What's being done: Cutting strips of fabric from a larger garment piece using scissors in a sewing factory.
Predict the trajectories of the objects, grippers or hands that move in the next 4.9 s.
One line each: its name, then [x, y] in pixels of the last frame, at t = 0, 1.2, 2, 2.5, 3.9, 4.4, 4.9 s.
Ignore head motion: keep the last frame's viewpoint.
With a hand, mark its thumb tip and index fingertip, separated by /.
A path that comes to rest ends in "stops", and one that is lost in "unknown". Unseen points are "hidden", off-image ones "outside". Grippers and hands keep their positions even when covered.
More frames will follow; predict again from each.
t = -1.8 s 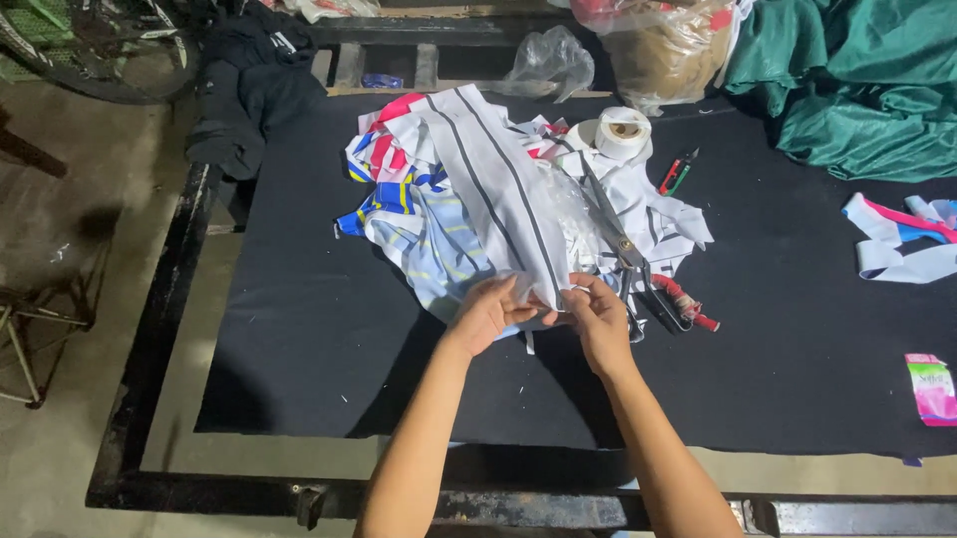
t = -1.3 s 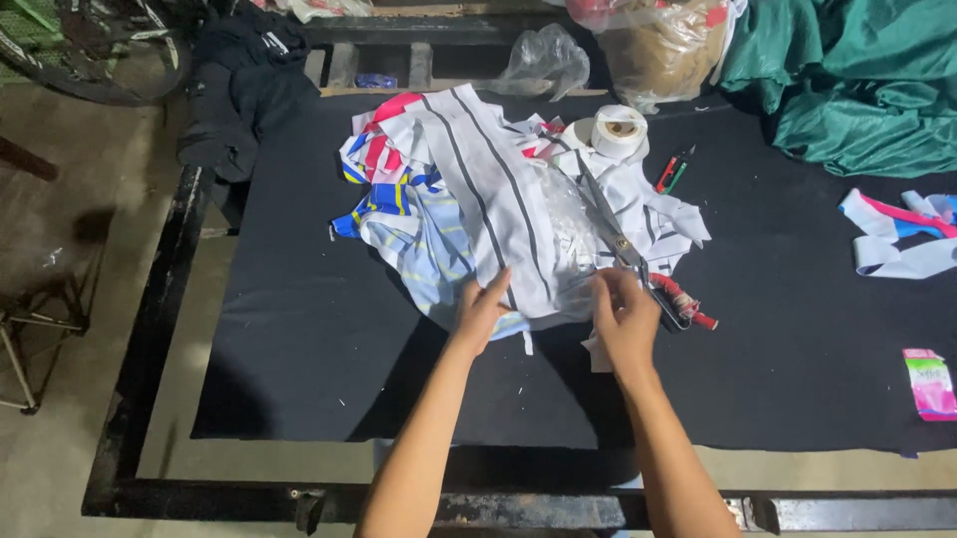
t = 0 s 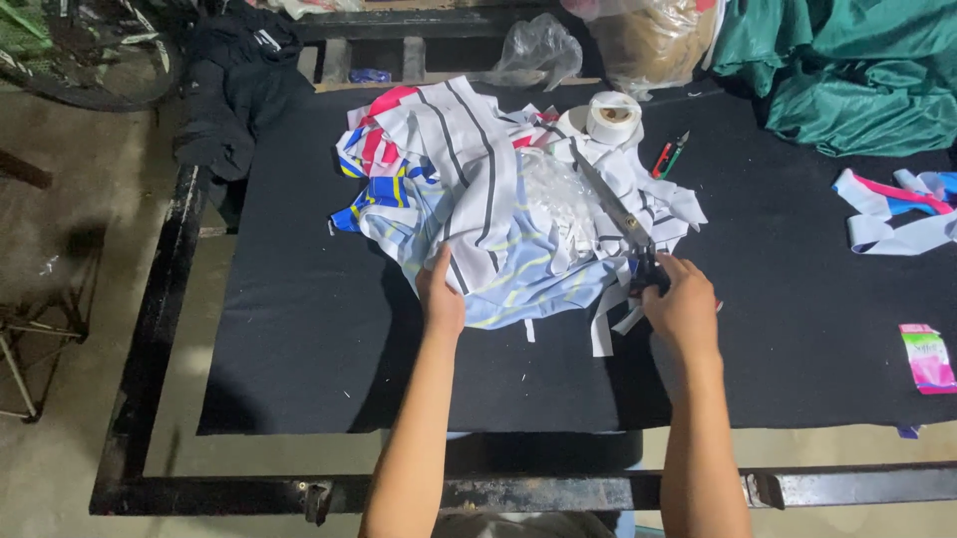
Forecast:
small white fabric scrap: hidden [593, 227] [560, 299] [570, 278] [570, 270] [541, 276] [570, 265]
left hand: [453, 240]/[452, 238] [550, 308]/[514, 278] [571, 277]/[566, 284] [574, 281]/[569, 235] [548, 278]/[558, 219] [512, 258]/[537, 257] [530, 281]/[554, 225]
right hand: [654, 288]/[657, 261] [638, 201]/[625, 195] [573, 286]/[574, 268] [584, 259]/[588, 242] [584, 260]/[591, 245] [569, 305]/[573, 242] [598, 270]/[601, 249]

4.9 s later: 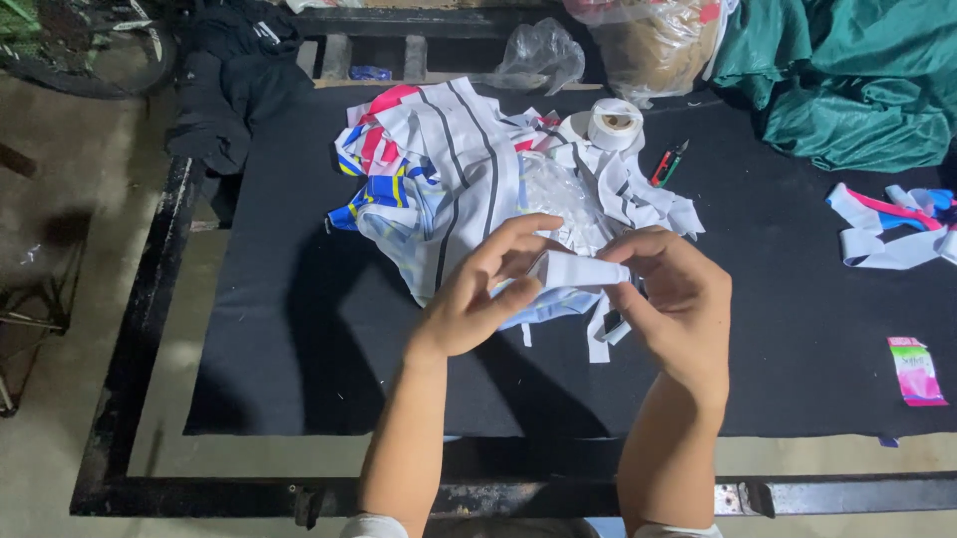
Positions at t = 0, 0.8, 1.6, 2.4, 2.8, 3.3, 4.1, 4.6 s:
small white fabric scrap: [576, 272] [586, 277] [583, 281] [643, 441] [653, 465] [666, 499] [648, 501] [679, 503]
left hand: [536, 287]/[560, 231] [581, 290]/[589, 256] [565, 292]/[570, 211] [648, 447]/[648, 449] [671, 463]/[675, 450] [676, 487]/[692, 475] [658, 487]/[674, 481] [685, 482]/[690, 477]
right hand: [603, 277]/[607, 256] [707, 291]/[695, 278] [611, 278]/[609, 265] [650, 266]/[660, 237] [648, 241]/[659, 210] [614, 207]/[636, 178] [615, 230]/[632, 205] [599, 258]/[613, 223]

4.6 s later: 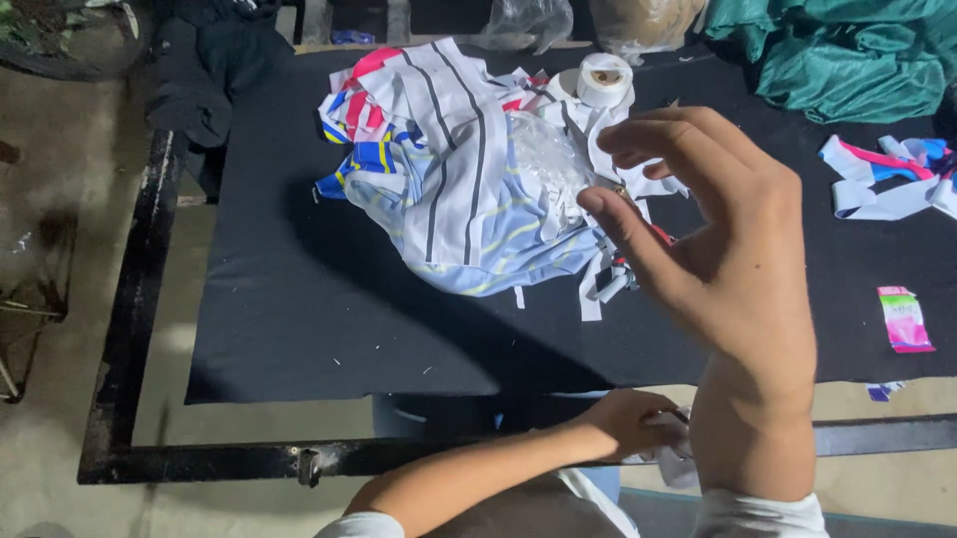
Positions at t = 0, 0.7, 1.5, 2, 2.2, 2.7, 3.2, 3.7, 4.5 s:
white fabric panel with black stripes: [461, 145] [461, 145] [461, 145] [463, 138] [460, 138] [434, 133] [448, 132] [488, 172] [494, 254]
small white fabric scrap: [673, 453] [641, 346] [604, 226] hidden hidden hidden hidden hidden hidden
left hand: [679, 433]/[683, 428] [646, 427]/[628, 434] [572, 291]/[584, 284] [474, 224]/[476, 219] [475, 229]/[477, 223] [467, 227]/[470, 223] [459, 226]/[449, 212] [571, 302]/[566, 295] [508, 364]/[524, 367]
right hand: [583, 188]/[597, 153] [556, 268]/[562, 234] [639, 218]/[650, 204] [675, 186]/[679, 176] [759, 283]/[770, 272] [733, 451]/[737, 444] [766, 448]/[773, 446] [577, 268]/[569, 270] [571, 353]/[573, 366]

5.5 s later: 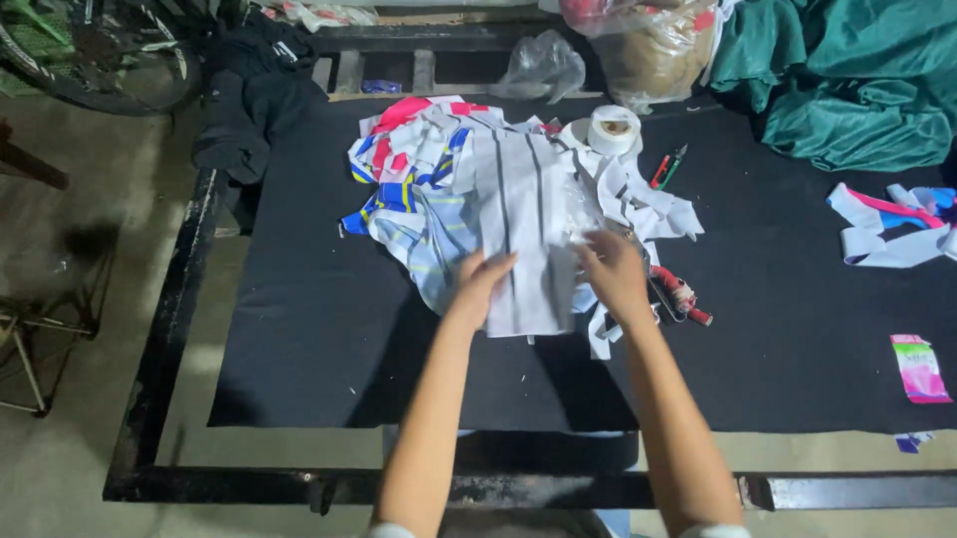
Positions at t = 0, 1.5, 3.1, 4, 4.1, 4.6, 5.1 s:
white fabric panel with black stripes: [523, 232] [504, 231] stops
large tailor's scissors: [646, 266] [570, 281] [540, 417] [537, 396] stops
left hand: [519, 258]/[504, 253] [499, 277]/[494, 278] [509, 303]/[501, 250] [526, 320]/[515, 253] stops
right hand: [579, 252]/[586, 240] [569, 322]/[565, 303] [566, 500]/[538, 456] [558, 454]/[539, 436] stops

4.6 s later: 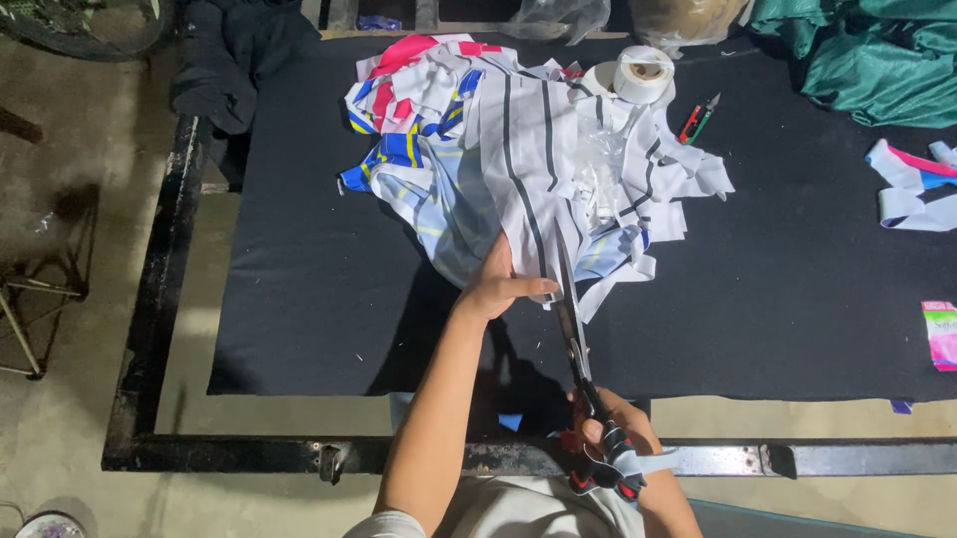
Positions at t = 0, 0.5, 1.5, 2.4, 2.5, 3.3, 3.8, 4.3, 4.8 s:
large tailor's scissors: [580, 372] [582, 369] [585, 363] [589, 360] [589, 362] [588, 359] [591, 359] [591, 356] [587, 340]
right hand: [585, 420]/[564, 407] [582, 418]/[567, 404] [576, 417]/[575, 406] [579, 420]/[581, 406] [578, 418]/[582, 408] [580, 415]/[583, 406] [580, 413]/[585, 409] [585, 417]/[585, 405] [579, 401]/[578, 388]

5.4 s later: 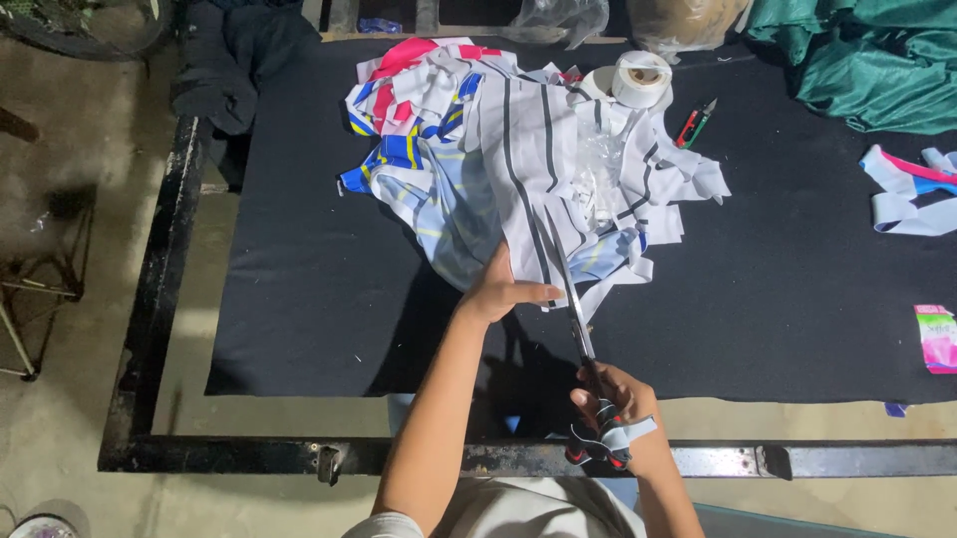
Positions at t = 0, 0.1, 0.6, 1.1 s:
large tailor's scissors: [583, 335] [584, 334] [583, 336] [605, 375]
right hand: [572, 392]/[577, 389] [572, 391]/[577, 391] [572, 390]/[578, 391] [619, 448]/[606, 403]

